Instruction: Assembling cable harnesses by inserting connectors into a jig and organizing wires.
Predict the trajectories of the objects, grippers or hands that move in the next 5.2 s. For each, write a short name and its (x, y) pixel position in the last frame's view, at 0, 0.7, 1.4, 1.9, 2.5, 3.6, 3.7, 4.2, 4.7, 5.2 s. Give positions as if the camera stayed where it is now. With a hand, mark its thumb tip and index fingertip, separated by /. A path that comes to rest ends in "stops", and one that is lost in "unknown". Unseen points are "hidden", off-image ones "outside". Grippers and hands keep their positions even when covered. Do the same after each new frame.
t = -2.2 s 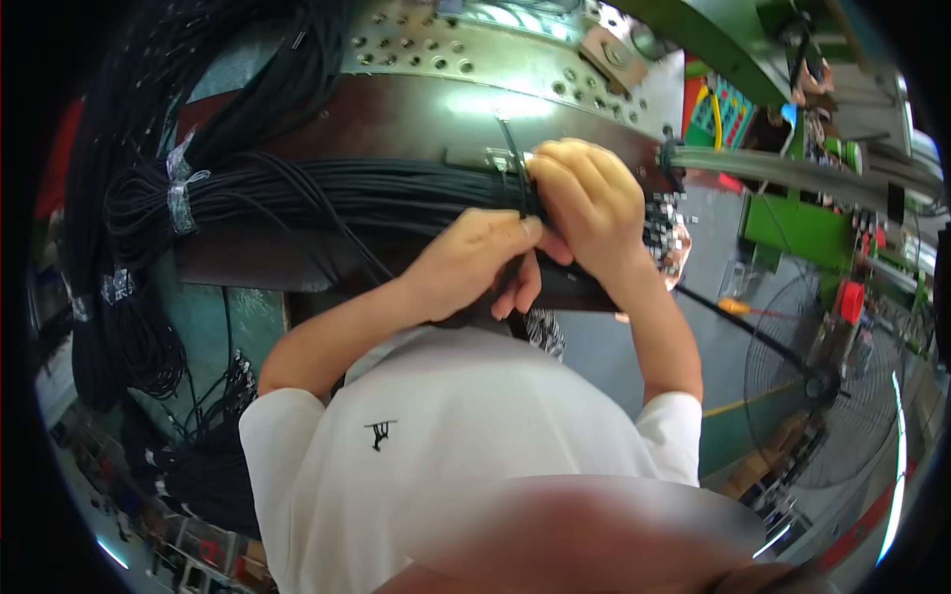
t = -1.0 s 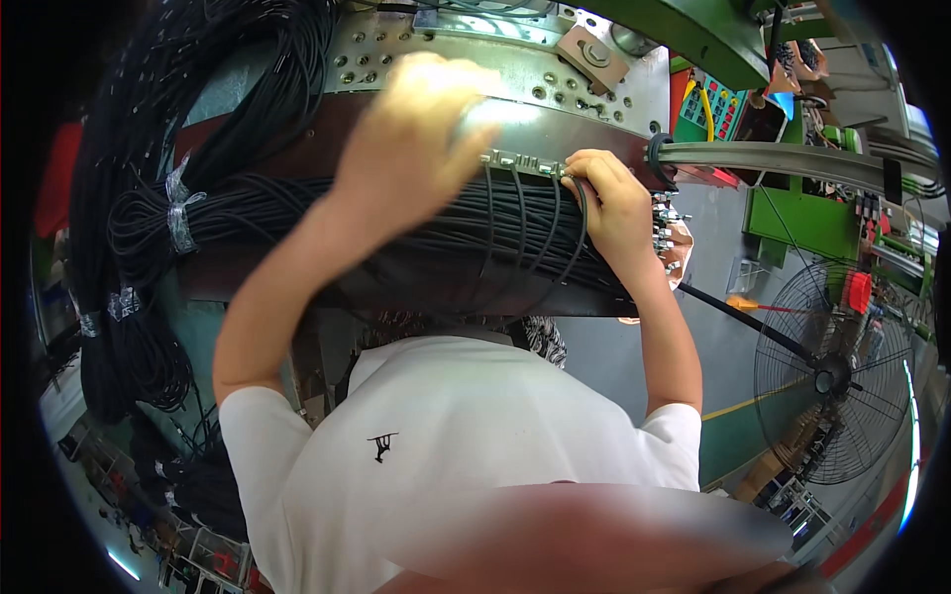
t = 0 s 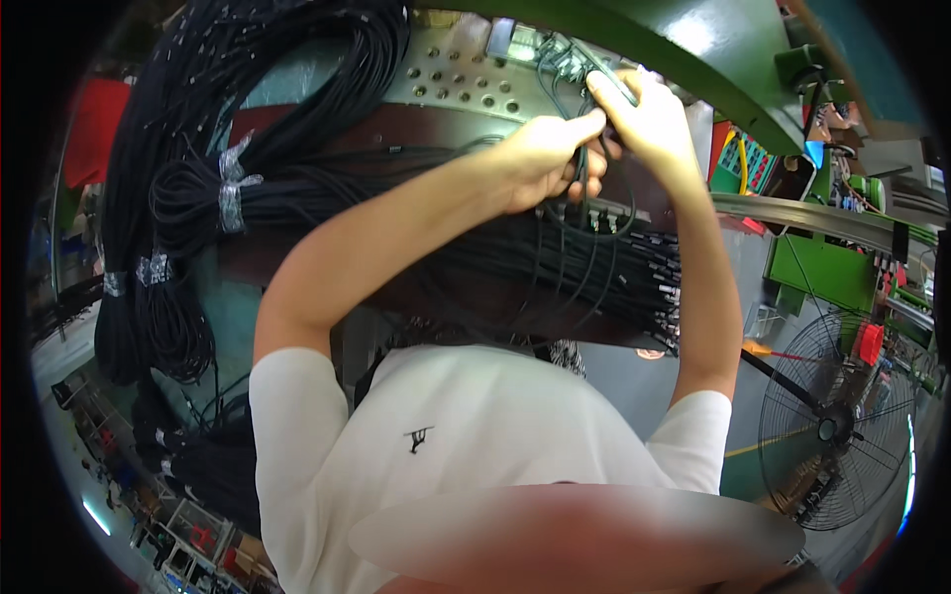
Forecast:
slotted metal jig bar: (603, 71) (535, 102) (538, 114) stops
bunch of four black cables: (580, 267) (580, 267) (551, 104) (566, 126) (571, 123) (565, 141) stops
bunch of four black cables: (580, 148) (164, 74) hidden hidden hidden hidden hidden hidden hidden hidden
black plastic molding runner: hidden (521, 116) (529, 129) (529, 129) (529, 129) (529, 129) (529, 129) (529, 129) (679, 211) hidden
left hand: (600, 113)/(614, 155) (136, 58)/(159, 51) (566, 43)/(579, 64) (538, 52)/(530, 45) (513, 34)/(505, 28) (383, 285)/(379, 273) (380, 285)/(378, 271) (500, 378)/(514, 347) (488, 235)/(502, 196) (491, 232)/(495, 214)
right hand: (595, 77)/(602, 81) (560, 130)/(570, 123) (593, 53)/(595, 46) (613, 76)/(612, 71) (616, 75)/(623, 70) (611, 325)/(621, 308) (611, 324)/(620, 307) (607, 267)/(608, 244) (697, 238)/(699, 219) (564, 144)/(573, 131)

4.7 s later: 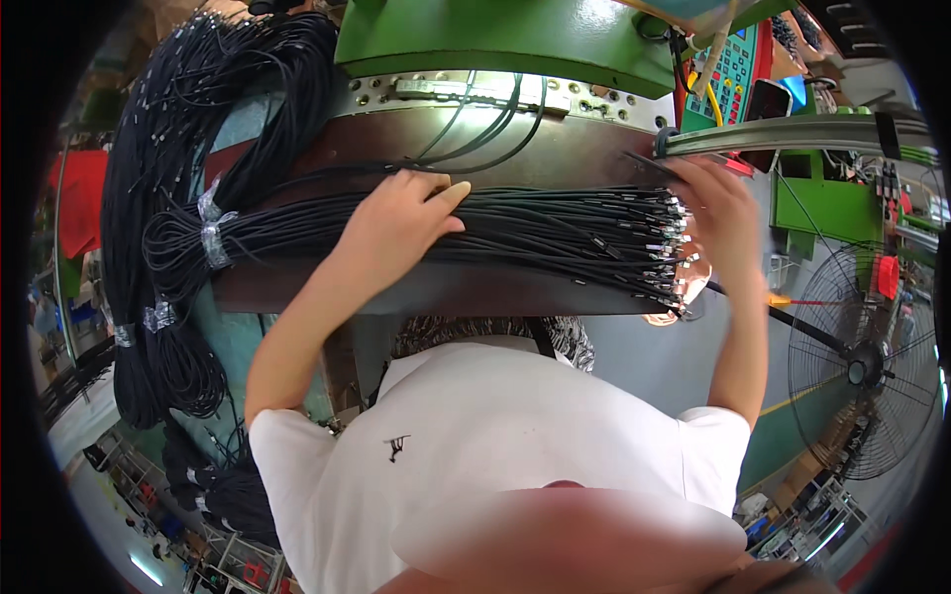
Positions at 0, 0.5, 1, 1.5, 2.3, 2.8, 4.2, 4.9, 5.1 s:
slotted metal jig bar: (483, 97) (490, 99) (558, 145) (535, 177) stops
bunch of four black cables: hidden hidden (676, 262) (586, 234) (502, 244) (505, 229) (554, 238) (577, 240) (574, 241)
left hand: (458, 224)/(464, 183) (452, 220)/(452, 201) (662, 277)/(637, 273) (579, 263)/(593, 268) (489, 237)/(523, 251) (499, 224)/(533, 240) (558, 252)/(601, 274) (523, 229)/(540, 210) (454, 105)/(470, 107)
right hand: (678, 190)/(676, 170) (523, 120)/(530, 106) (569, 147)/(556, 133) (616, 202)/(594, 203) (531, 185)/(532, 173) (542, 184)/(534, 170) (589, 195)/(583, 177) (606, 187)/(605, 180) (608, 191)/(606, 182)

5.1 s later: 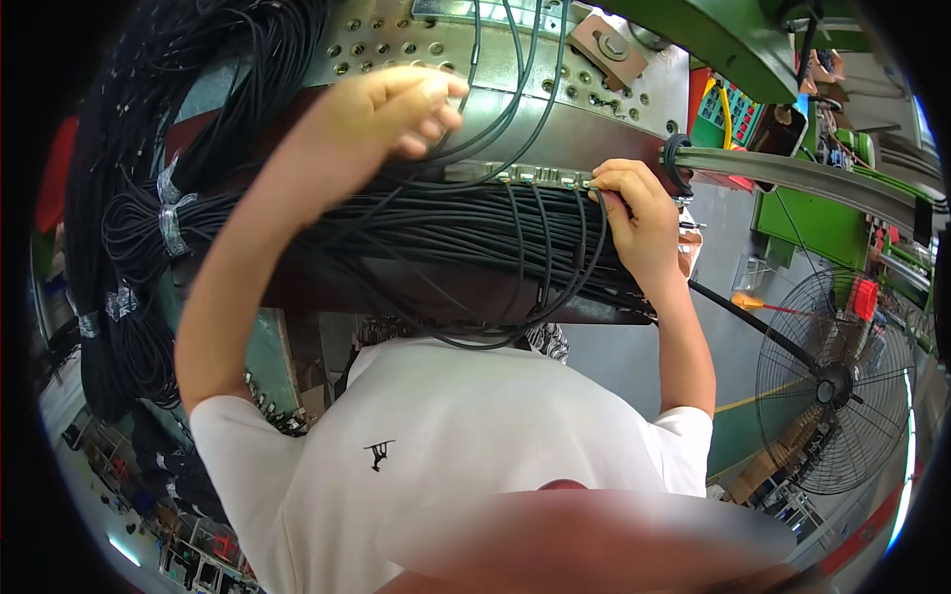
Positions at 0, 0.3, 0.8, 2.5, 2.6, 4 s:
bunch of four black cables: (517, 89) (513, 76) (526, 68) hidden hidden hidden
bunch of four black cables: (562, 245) (562, 242) (565, 248) (487, 96) (500, 71) (523, 94)
left hand: (441, 86)/(459, 87) outside/(522, 17) (528, 9)/(568, 48) (517, 41)/(544, 86) outside/(535, 30) (315, 197)/(355, 156)
right hand: (603, 191)/(603, 182) (600, 187)/(601, 179) outside (528, 30)/(512, 5) (532, 25)/outside (712, 212)/(717, 183)

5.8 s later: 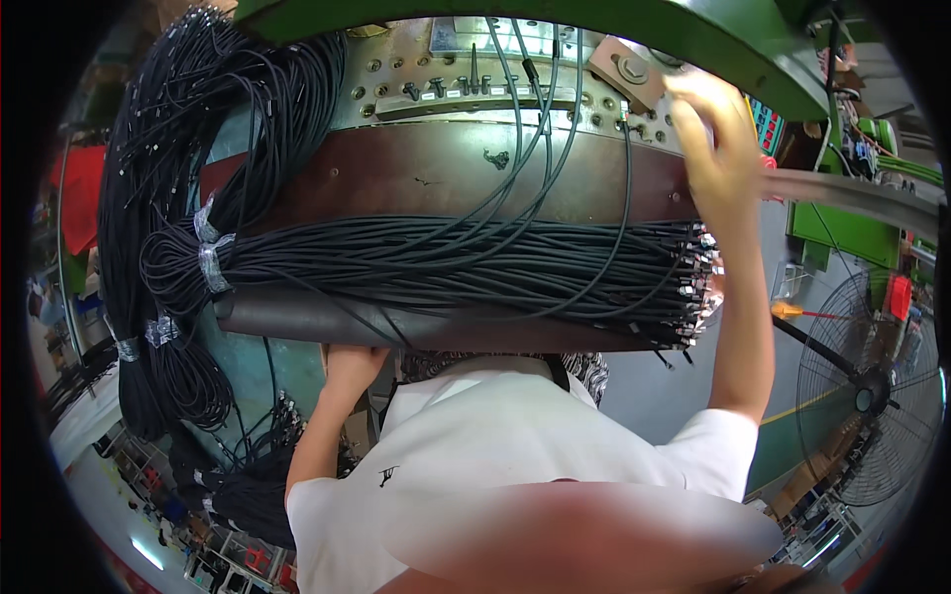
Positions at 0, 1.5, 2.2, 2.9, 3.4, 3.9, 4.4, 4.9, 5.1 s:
slotted metal jig bar: (475, 102) (475, 102) (471, 99) (514, 134) (517, 136) (517, 136) (553, 158) (568, 201) (568, 201)
bunch of four black cables: (550, 126) (550, 126) (523, 133) (530, 133) (539, 172) (549, 145) stops
bunch of four black cables: hidden hidden hidden hidden hidden hidden hidden (657, 274) (722, 287)
black plastic molding runner: (473, 85) (473, 85) (473, 85) (622, 229) hidden hidden hidden hidden hidden
left hand: (379, 338)/(374, 316) (412, 395)/(418, 370) (415, 121)/(399, 61) (431, 116)/(423, 93) (410, 308)/(416, 193) (362, 268)/(361, 196) (428, 237)/(431, 209) (634, 296)/(626, 270) (724, 308)/(697, 316)
right hand: (690, 105)/(682, 87) (769, 293)/(771, 270) (557, 100)/(566, 105) (677, 222)/(666, 202) (711, 255)/(712, 234) (674, 242)/(670, 231) (602, 183)/(611, 142) (713, 318)/(727, 309) (591, 376)/(598, 361)

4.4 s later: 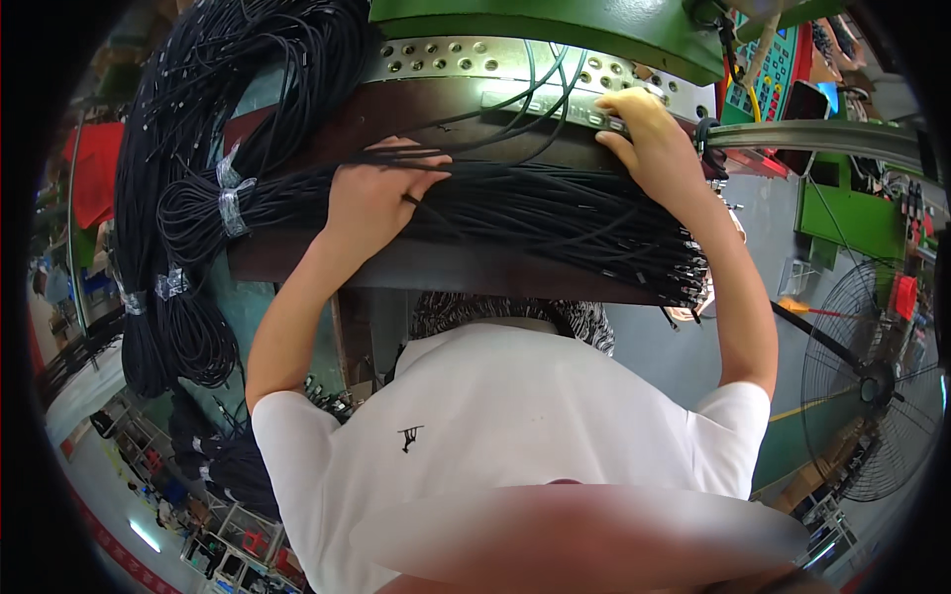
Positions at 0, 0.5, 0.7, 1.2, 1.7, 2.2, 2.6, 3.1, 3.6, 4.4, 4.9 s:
slotted metal jig bar: (553, 110) (569, 150) stops
bunch of four black cables: hidden (655, 219) (717, 226) (579, 186) (568, 195) (536, 190) (542, 189) (545, 192) (549, 205) (560, 201) (572, 209)
left hand: (440, 180)/(443, 154) (635, 240)/(626, 216) (721, 247)/(695, 255) (583, 210)/(601, 230) (566, 213)/(592, 229) (525, 193)/(557, 216) (532, 196)/(561, 221) (541, 205)/(563, 233) (554, 197)/(583, 244) (572, 202)/(597, 247) (581, 202)/(604, 249)
right hand: (599, 135)/(606, 99) (712, 259)/(725, 252) (596, 317)/(602, 302) (622, 179)/(614, 149) (612, 166)/(599, 150) (581, 170)/(576, 156) (576, 175)/(575, 158) (582, 172)/(564, 150) (601, 166)/(589, 148) (589, 172)/(597, 164) (611, 166)/(611, 147)

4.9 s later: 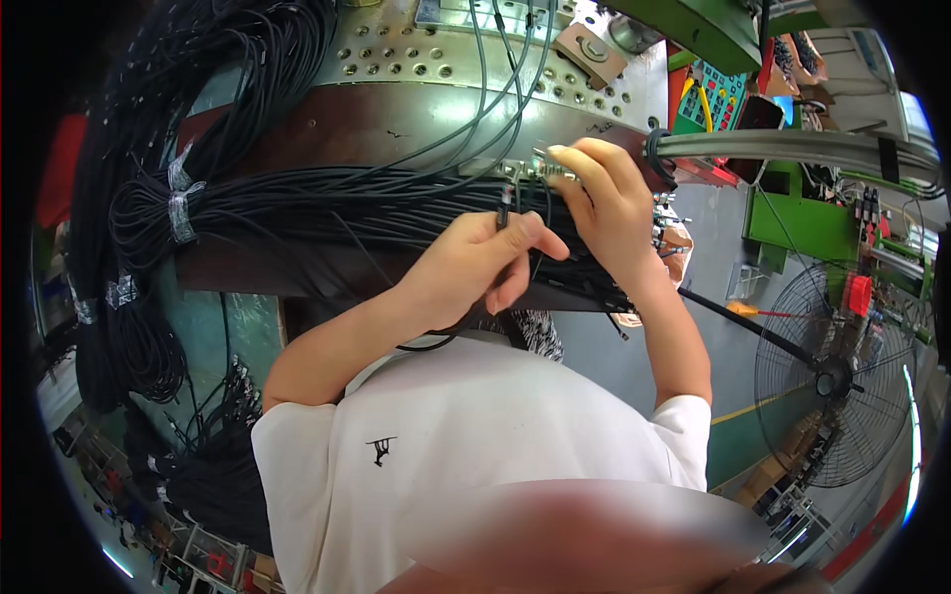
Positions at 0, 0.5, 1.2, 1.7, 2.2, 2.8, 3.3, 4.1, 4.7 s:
bunch of four black cables: (510, 82) (510, 82) (510, 82) (510, 82) (510, 82) (510, 82) (510, 82) (529, 72) (471, 98)
bunch of four black cables: (523, 220) (546, 229) (532, 242) (543, 237) (565, 221) (550, 236) stops
left hand: (533, 213)/(555, 261) (508, 208)/(536, 221) (515, 223)/(520, 254) (326, 226)/(328, 218) (320, 211)/(293, 235) (308, 227)/(278, 241) (303, 242)/(275, 245) (530, 29)/(555, 56) (495, 119)/(485, 160)
right hand: (564, 177)/(565, 158) (607, 179)/(608, 163) (561, 223)/(537, 193) (620, 196)/(619, 162) (425, 242)/(427, 234) (664, 217)/(673, 203) (633, 191)/(636, 174) (582, 33)/(587, 32) (517, 36)/(531, 35)

